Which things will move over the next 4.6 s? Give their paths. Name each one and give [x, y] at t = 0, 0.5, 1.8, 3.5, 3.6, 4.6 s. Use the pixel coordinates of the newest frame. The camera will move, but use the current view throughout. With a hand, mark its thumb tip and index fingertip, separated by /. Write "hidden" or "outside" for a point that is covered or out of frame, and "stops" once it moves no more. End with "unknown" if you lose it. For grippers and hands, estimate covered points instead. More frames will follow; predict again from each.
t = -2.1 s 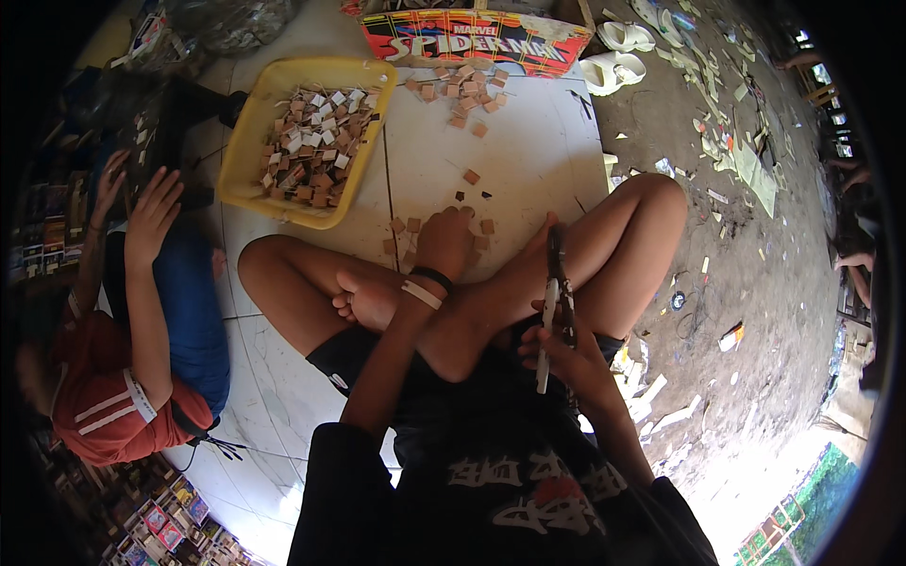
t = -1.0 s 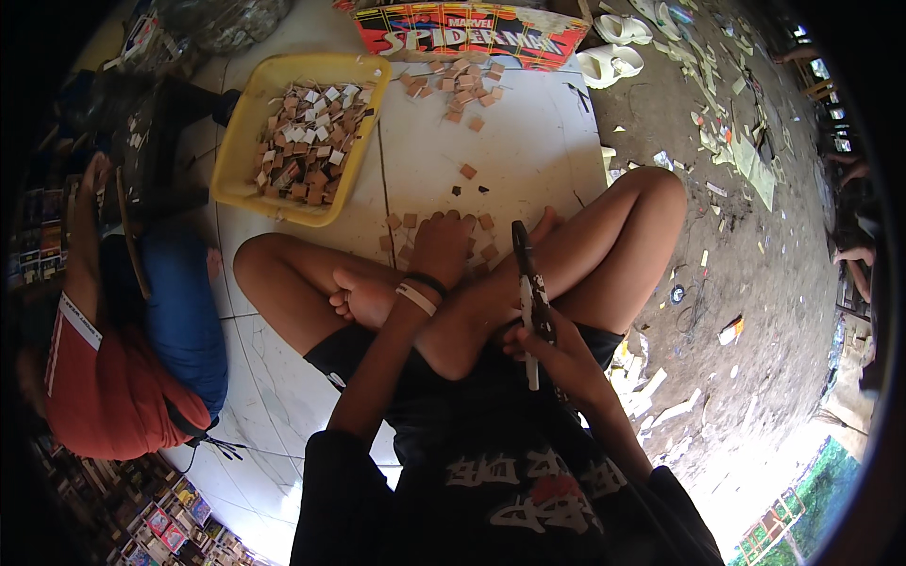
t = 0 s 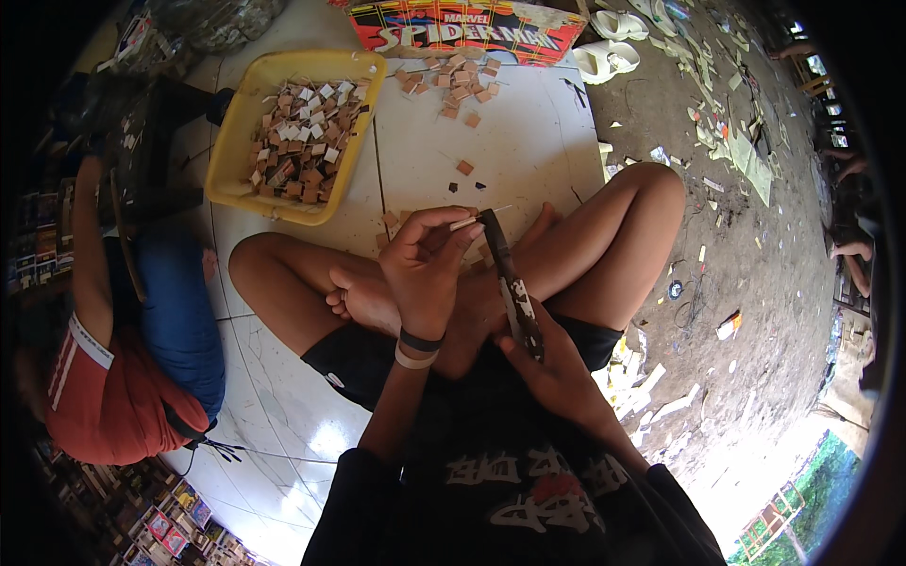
black pliers with chipped white handles: [512, 283] [507, 285] [510, 287] [509, 302] stops
small brown square tile with wire: [463, 222] [458, 225] [434, 216] [462, 233] [464, 234] [471, 239]
left hand: [475, 230]/[461, 211] [469, 230]/[457, 213] [429, 218]/[430, 204] [462, 236]/[461, 218] [465, 238]/[464, 219] [474, 256]/[474, 227]
right hand: [502, 340]/[503, 300] [500, 342]/[501, 300] [514, 342]/[517, 271] [519, 364]/[496, 334] [518, 364]/[496, 334] [494, 365]/[488, 337]

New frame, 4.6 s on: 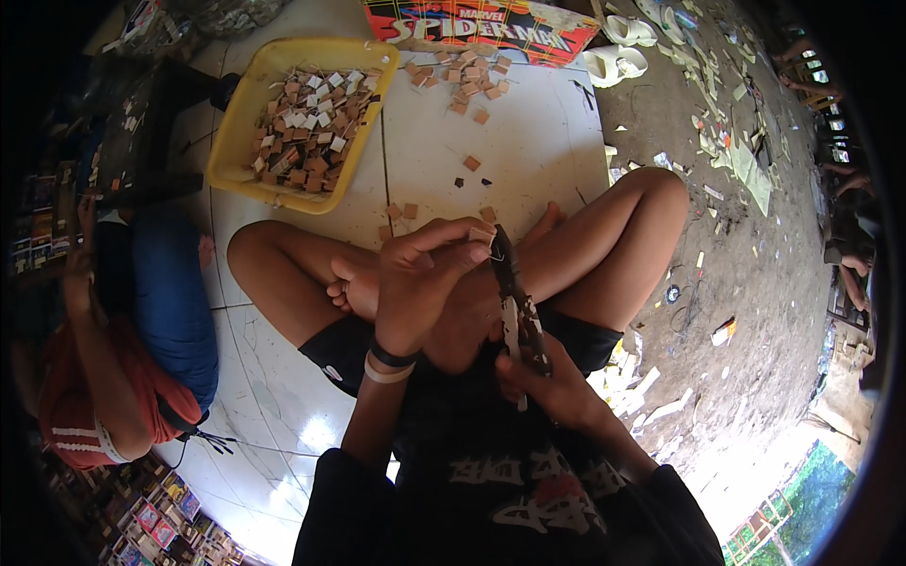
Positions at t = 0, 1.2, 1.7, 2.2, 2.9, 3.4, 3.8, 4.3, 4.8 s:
black pliers with chipped white handles: [517, 303] [526, 282] [524, 283] [521, 284] [515, 291] [506, 291] [506, 291] [496, 298] [511, 268]
small brown square tile with wire: hidden [474, 212] [478, 223] [473, 225] [475, 213] [460, 212] [460, 212] [454, 213] [437, 206]
left hand: [483, 251]/[483, 222] [474, 220]/[473, 201] [475, 231]/[477, 212] [474, 233]/[475, 213] [474, 221]/[472, 202] [460, 218]/[457, 198] [459, 219]/[457, 199] [456, 222]/[452, 200] [439, 218]/[431, 201]
right hand: [498, 362]/[491, 334] [518, 332]/[523, 287] [515, 334]/[519, 294] [512, 334]/[519, 292] [508, 338]/[497, 300] [494, 346]/[483, 304] [495, 346]/[482, 308] [496, 339]/[497, 289] [509, 318]/[521, 258]

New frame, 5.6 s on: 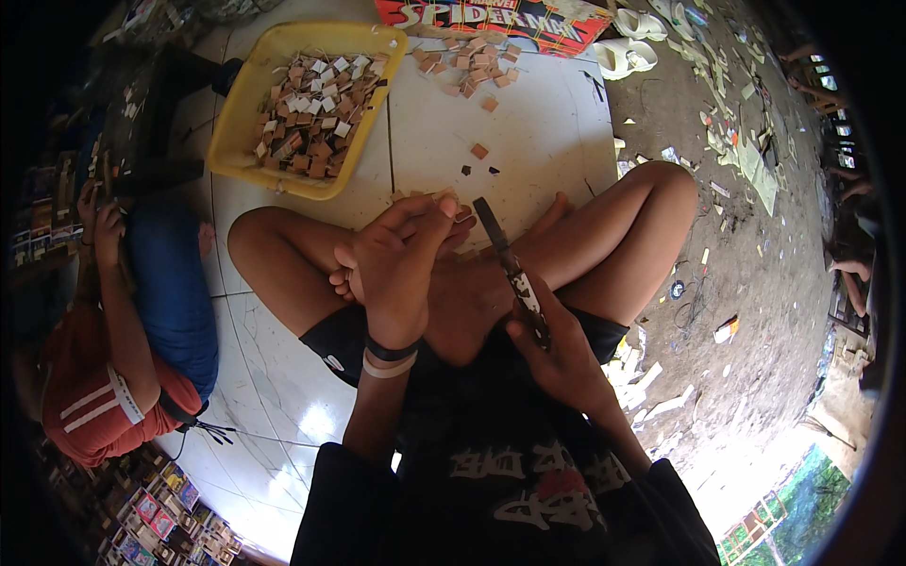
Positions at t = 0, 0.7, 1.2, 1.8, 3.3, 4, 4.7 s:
black pliers with chipped white handles: [515, 275] [521, 285] [525, 286] [525, 290] [532, 278] [525, 281] [531, 268]
small brown square tile with wire: [450, 202] [452, 200] [481, 213] [489, 225] hidden hidden hidden
small brown square tile with wire: hidden hidden hidden hidden [476, 203] [479, 206] [451, 204]
left hand: [449, 203]/[450, 195] [448, 206]/[458, 197] [484, 226]/[483, 210] [490, 233]/[492, 216] [483, 211]/[471, 196] [481, 214]/[469, 200] [453, 213]/[445, 202]
right hand: [512, 328]/[517, 264] [517, 343]/[503, 310] [520, 349]/[509, 311] [510, 341]/[505, 317] [519, 331]/[526, 278] [513, 339]/[516, 284] [525, 312]/[545, 248]

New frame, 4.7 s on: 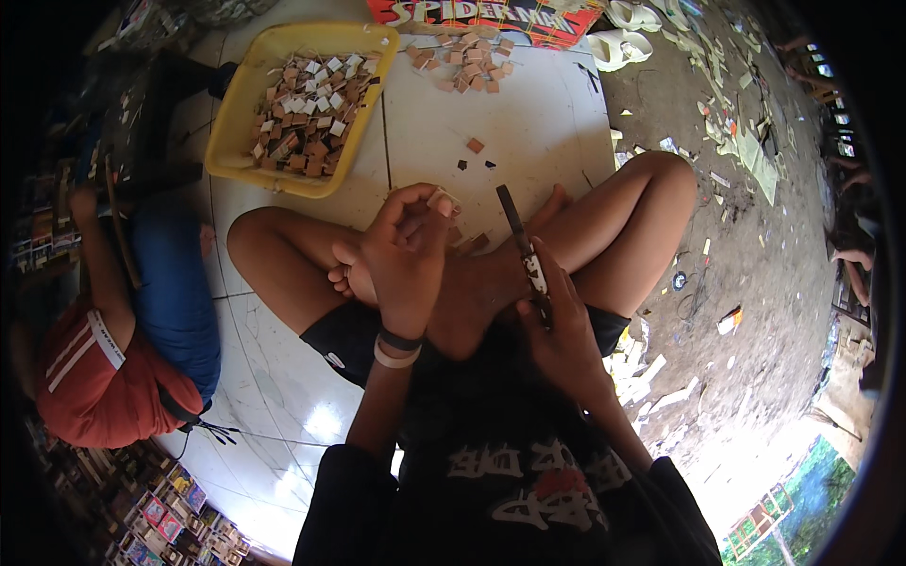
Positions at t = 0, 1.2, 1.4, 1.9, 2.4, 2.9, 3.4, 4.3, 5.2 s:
black pliers with chipped white handles: [528, 259] [525, 272] [524, 278] [520, 286] [525, 283] [528, 285] [523, 288] [560, 274] [536, 272]
small brown square tile with wire: [446, 197] [451, 201] [444, 208] [455, 197] [480, 212] [481, 212] [482, 220] [449, 96] [449, 96]
left hand: [448, 206]/[440, 196] [466, 204]/[460, 187] [484, 207]/[480, 180] [447, 193]/[454, 179] [484, 220]/[485, 196] [485, 221]/[484, 195] [482, 230]/[485, 203] [479, 226]/[479, 214] [481, 207]/[472, 191]
right hand: [523, 304]/[541, 238] [527, 318]/[533, 249] [524, 334]/[516, 281] [527, 345]/[510, 298] [531, 341]/[514, 294] [529, 346]/[510, 315] [517, 342]/[504, 318] [546, 310]/[544, 285] [527, 330]/[526, 288]

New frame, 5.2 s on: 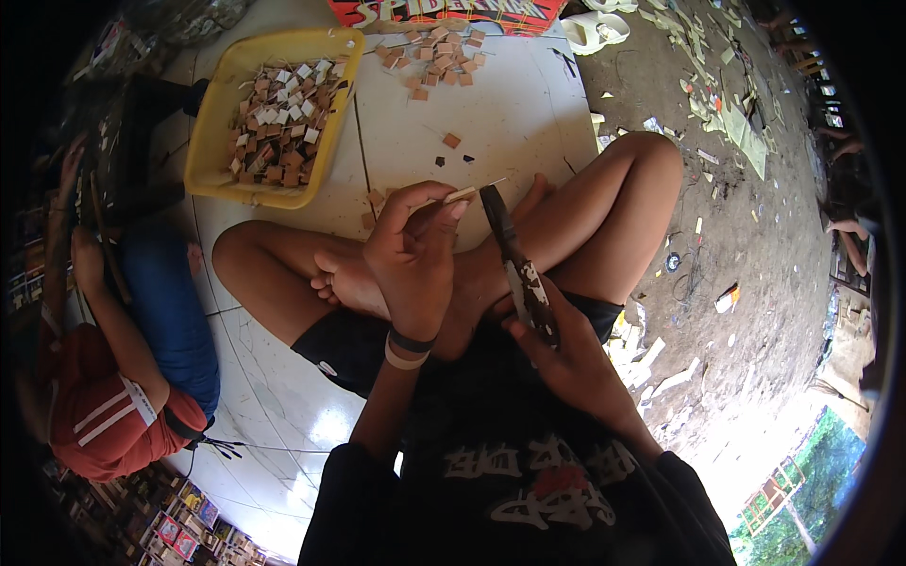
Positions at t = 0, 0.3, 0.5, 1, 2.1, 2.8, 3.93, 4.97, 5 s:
left hand: [457, 204]/[446, 189] [458, 206]/[447, 191] [458, 205]/[446, 188] [456, 201]/[448, 180] [454, 198]/[447, 174] [472, 205]/[453, 176] [443, 200]/[447, 185] [475, 224]/[467, 199] [475, 224]/[467, 199]
right hand: [515, 326]/[511, 282] [516, 324]/[513, 273] [515, 323]/[517, 268] [532, 311]/[527, 238] [523, 324]/[529, 260] [518, 322]/[527, 253] [517, 322]/[513, 276] [517, 346]/[498, 311] [516, 346]/[498, 309]

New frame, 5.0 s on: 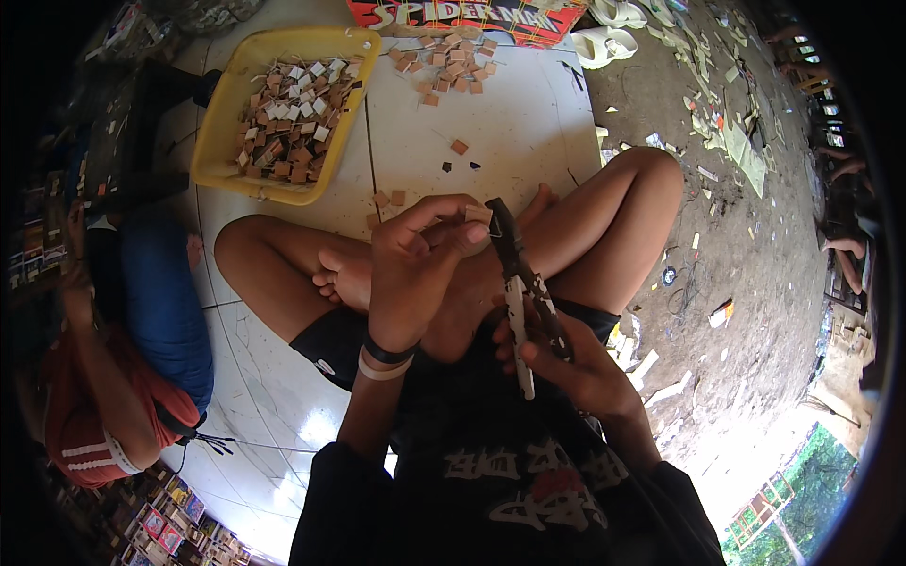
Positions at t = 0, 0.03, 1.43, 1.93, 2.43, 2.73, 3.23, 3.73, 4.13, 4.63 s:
black pliers with chipped white handles: [522, 284] [523, 284] [520, 288] [519, 291] [566, 261] [558, 269] [543, 270] [545, 269] [542, 270] [534, 271]
left hand: [485, 230]/[477, 205] [484, 231]/[477, 206] [479, 238]/[470, 210] [478, 243]/[472, 215] [452, 124]/[430, 92] [442, 156]/[404, 84] [439, 211]/[385, 87] [411, 199]/[416, 175] [399, 204]/[394, 190] [445, 198]/[436, 178]
right hand: [519, 352]/[501, 317] [519, 352]/[501, 315] [513, 361]/[498, 307] [505, 344]/[500, 305] [550, 294]/[550, 270] [545, 301]/[547, 272] [546, 311]/[554, 258] [547, 307]/[554, 255] [543, 308]/[551, 257] [530, 327]/[535, 267]

